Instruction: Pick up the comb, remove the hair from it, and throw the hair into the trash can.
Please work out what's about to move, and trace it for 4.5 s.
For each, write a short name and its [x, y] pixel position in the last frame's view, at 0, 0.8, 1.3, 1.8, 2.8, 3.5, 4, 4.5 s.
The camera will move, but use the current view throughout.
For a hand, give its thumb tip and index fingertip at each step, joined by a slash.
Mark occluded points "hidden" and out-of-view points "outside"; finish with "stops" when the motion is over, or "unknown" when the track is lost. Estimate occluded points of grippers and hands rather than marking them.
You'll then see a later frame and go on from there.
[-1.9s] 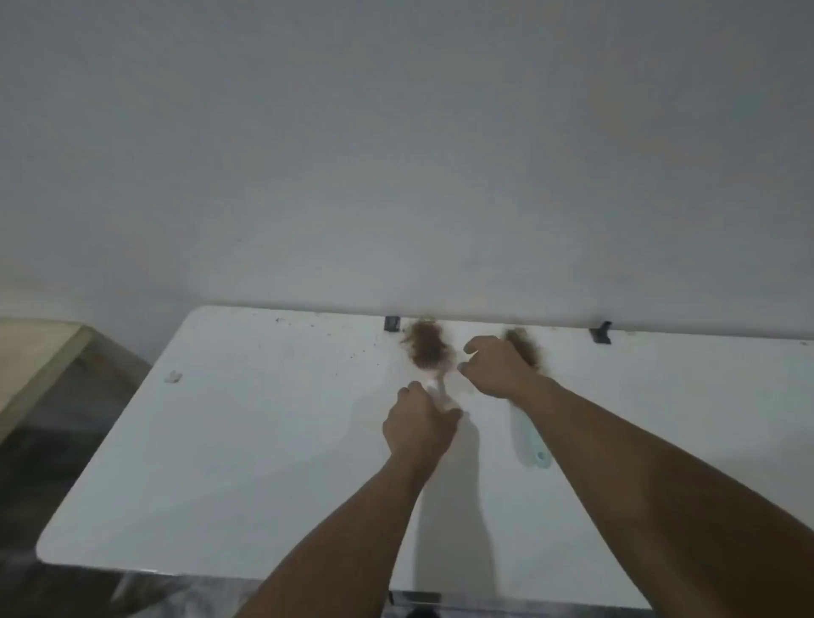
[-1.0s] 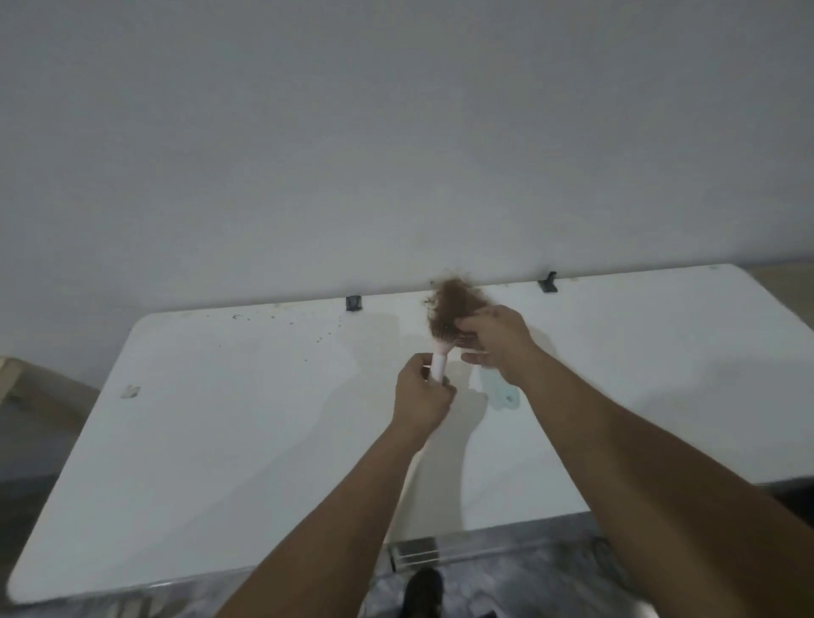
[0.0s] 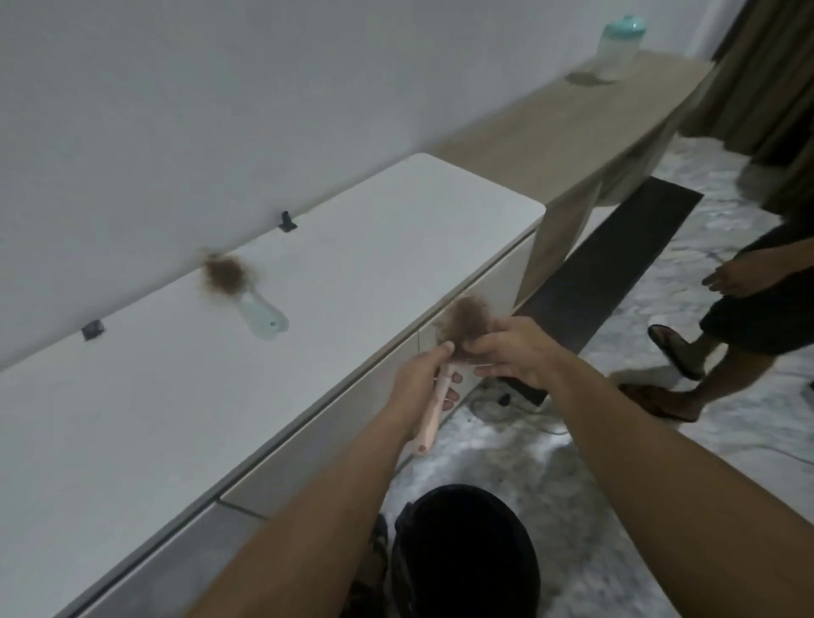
pink comb: [445, 375] [459, 491] [439, 551] [450, 546] [436, 528] [452, 533] [448, 529] [445, 531]
clump of brown hair: [464, 324] [486, 467] [468, 541] [479, 545] [457, 538] [470, 554] [469, 551] [457, 548]
left hand: [452, 345]/[460, 366] [476, 476]/[470, 494] [453, 541]/[448, 554] [477, 535]/[463, 552] [457, 552]/[431, 541] [463, 550]/[441, 545] stops
right hand: [462, 347]/[462, 339] [481, 492]/[484, 486] [469, 563]/[473, 557] [479, 560]/[494, 557] [473, 545]/[477, 527] [504, 555]/[502, 548] [499, 549]/[495, 543] [467, 544]/[477, 529]

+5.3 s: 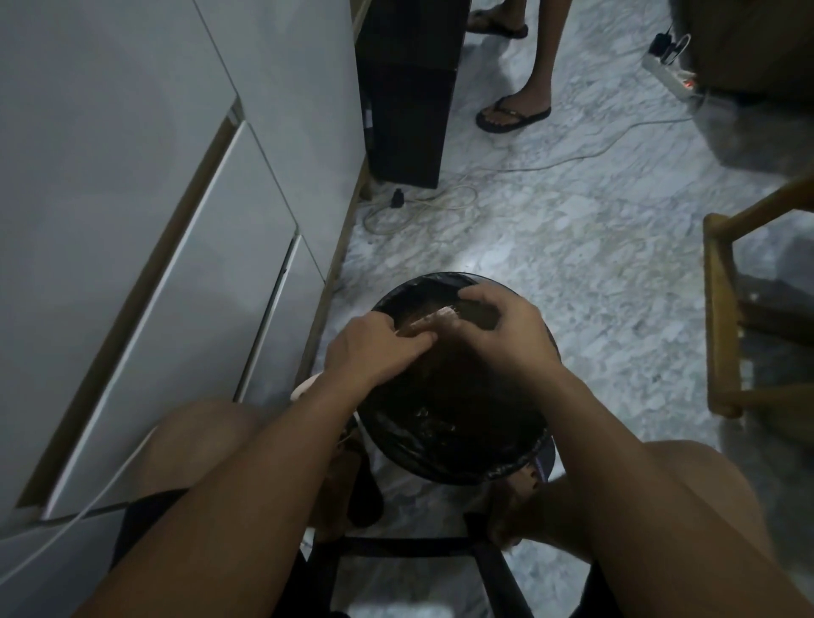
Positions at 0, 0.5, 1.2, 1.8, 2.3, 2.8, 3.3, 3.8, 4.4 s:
pink comb: [412, 327] [413, 324] [412, 325] [409, 333] [415, 309] [413, 313] [395, 306] [404, 307] [390, 295]
clump of brown hair: [450, 334] [465, 328] [468, 328] [452, 339] [444, 327] [463, 326] [445, 319] [450, 318] [445, 309]
left hand: [437, 330]/[399, 349] [435, 326]/[399, 348] [436, 325]/[401, 345] [431, 336]/[399, 352] [423, 314]/[398, 343] [429, 318]/[393, 351] [418, 308]/[396, 330] [423, 305]/[398, 335] [412, 287]/[390, 324]
right hand: [453, 321]/[457, 294] [504, 300]/[498, 296] [523, 307]/[504, 296] [475, 315]/[462, 313] [459, 332]/[468, 305] [528, 309]/[508, 296] [480, 317]/[463, 314] [446, 345]/[460, 288] [497, 334]/[481, 323]

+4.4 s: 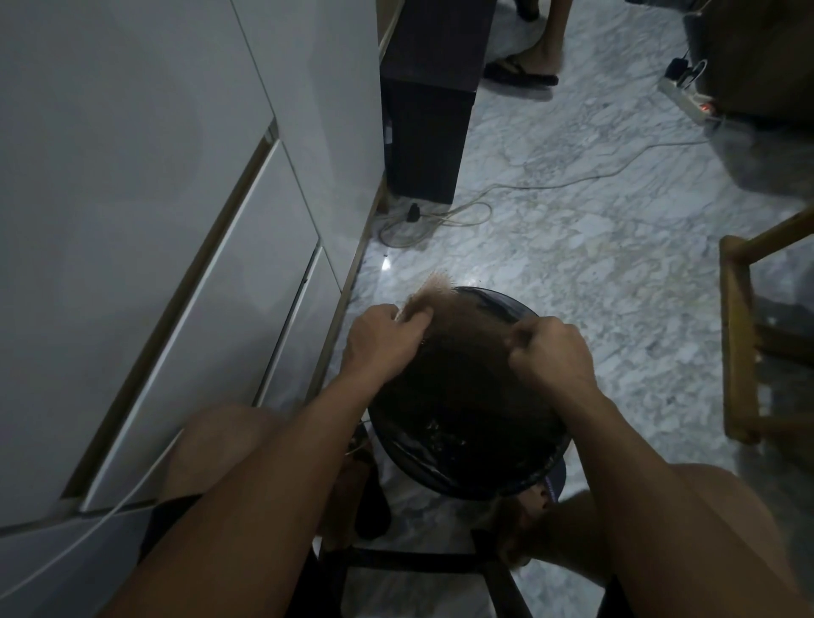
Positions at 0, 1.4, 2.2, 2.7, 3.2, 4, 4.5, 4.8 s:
pink comb: [410, 308] [428, 331] [430, 341] [425, 340] [419, 323] [421, 315] [435, 319] [434, 319]
clump of brown hair: [463, 324] [470, 345] [473, 343] [492, 333] [484, 337] [464, 347] [477, 333] [469, 343]
left hand: [432, 301]/[408, 336] [445, 337]/[424, 356] [447, 351]/[420, 365] [441, 351]/[416, 365] [434, 328]/[408, 350] [436, 309]/[412, 328] [441, 322]/[428, 344] [442, 321]/[426, 344]
right hand: [513, 350]/[498, 338] [476, 335]/[469, 322] [480, 335]/[464, 325] [518, 331]/[509, 305] [529, 329]/[510, 317] [489, 359]/[485, 367] [456, 342]/[474, 316] [489, 324]/[488, 328]

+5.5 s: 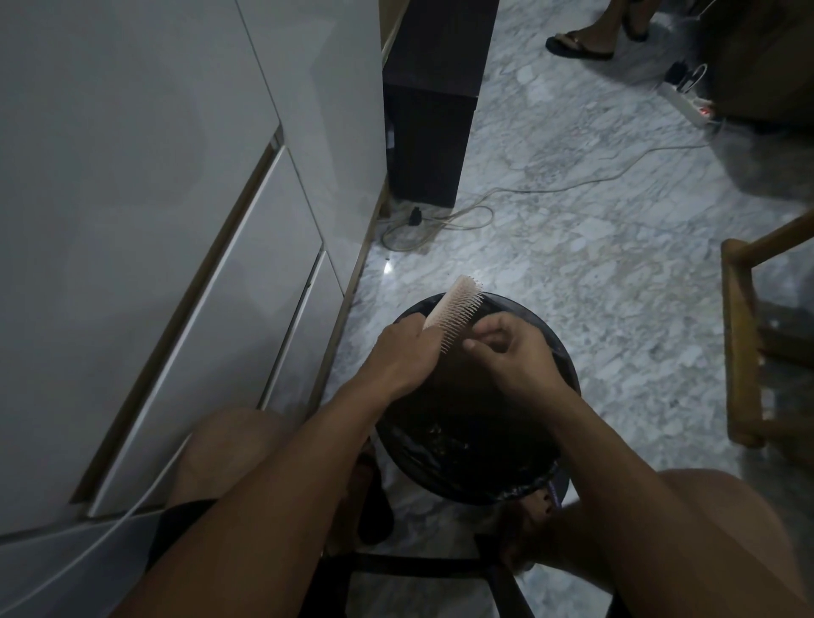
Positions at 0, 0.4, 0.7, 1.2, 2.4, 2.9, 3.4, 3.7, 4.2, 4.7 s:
pink comb: [436, 325] [421, 314] [446, 329] [438, 325] [434, 320] [423, 329] [435, 346] [400, 322] [409, 328] [442, 322]
clump of brown hair: [460, 359] [474, 362] [478, 356] [470, 362] [477, 372] [502, 367] [473, 364] [463, 381] hidden hidden
left hand: [435, 323]/[434, 342] [423, 312]/[424, 322] [443, 341]/[449, 349] [435, 331]/[438, 339] [431, 323]/[434, 324] [419, 338]/[421, 342] [434, 346]/[443, 347] [397, 318]/[408, 315] [410, 324]/[414, 322] [448, 307]/[456, 309]
right hand: [463, 345]/[473, 332] [483, 375]/[483, 375] [463, 339]/[489, 317] [480, 333]/[471, 351] [488, 325]/[490, 344] [512, 337]/[503, 346] [449, 361]/[446, 331] [486, 343]/[480, 365] [507, 373]/[508, 319] [491, 297]/[490, 281]

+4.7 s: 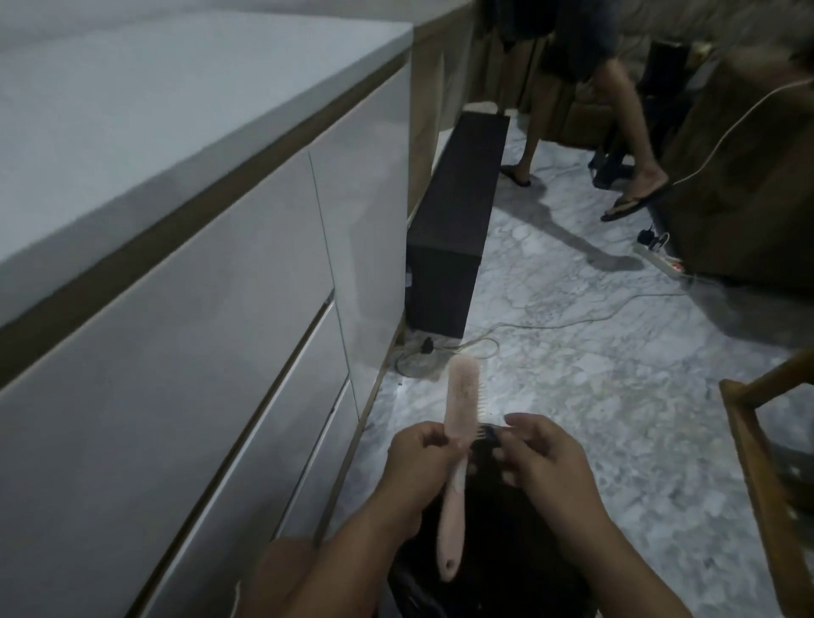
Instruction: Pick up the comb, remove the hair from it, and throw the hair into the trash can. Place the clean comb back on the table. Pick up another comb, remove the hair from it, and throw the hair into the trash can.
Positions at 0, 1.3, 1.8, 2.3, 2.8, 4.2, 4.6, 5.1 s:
pink comb: [458, 456] hidden outside outside outside outside outside hidden
mint green comb: hidden hidden hidden hidden hidden hidden [458, 501] [422, 560]
clump of brown hair: hidden outside outside outside outside outside [442, 329] [449, 468]

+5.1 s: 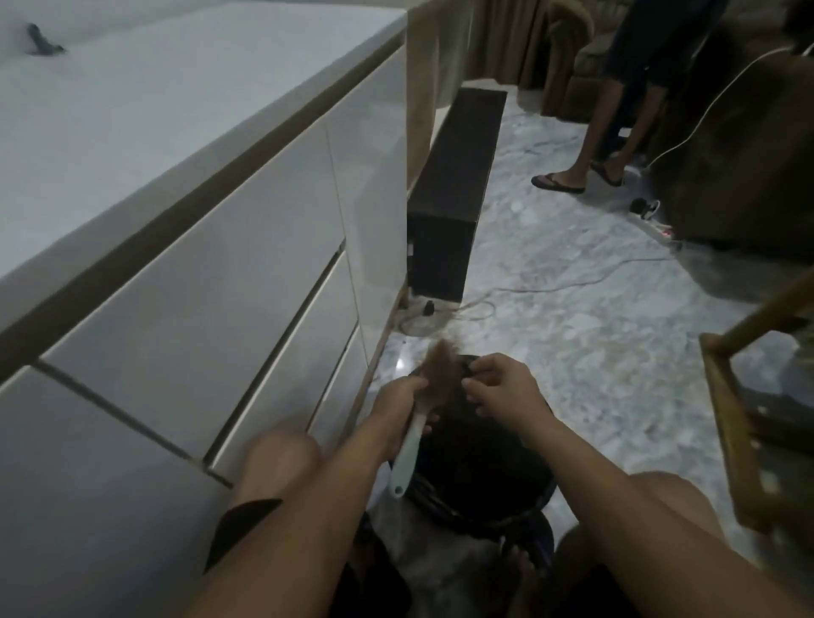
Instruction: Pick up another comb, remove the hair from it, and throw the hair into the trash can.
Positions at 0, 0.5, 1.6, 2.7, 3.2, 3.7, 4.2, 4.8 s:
mint green comb: [418, 420] [432, 408] [448, 418] [443, 439] [440, 430] [444, 428] [444, 396] [429, 371]
clump of brown hair: [440, 368] [453, 397] [478, 410] [474, 442] [469, 432] [487, 416] [480, 397] [464, 380]
left hand: [425, 382]/[436, 388] [449, 413]/[441, 421] [453, 421]/[442, 434] [461, 447]/[445, 448] [458, 433]/[440, 447] [466, 425]/[437, 456] [465, 395]/[435, 423] [447, 376]/[423, 392]
right hand: [465, 381]/[470, 370] [474, 393]/[475, 376] [508, 385]/[502, 383] [475, 413]/[474, 411] [477, 414]/[475, 391] [497, 388]/[495, 389] [480, 400]/[477, 363] [478, 360]/[473, 359]

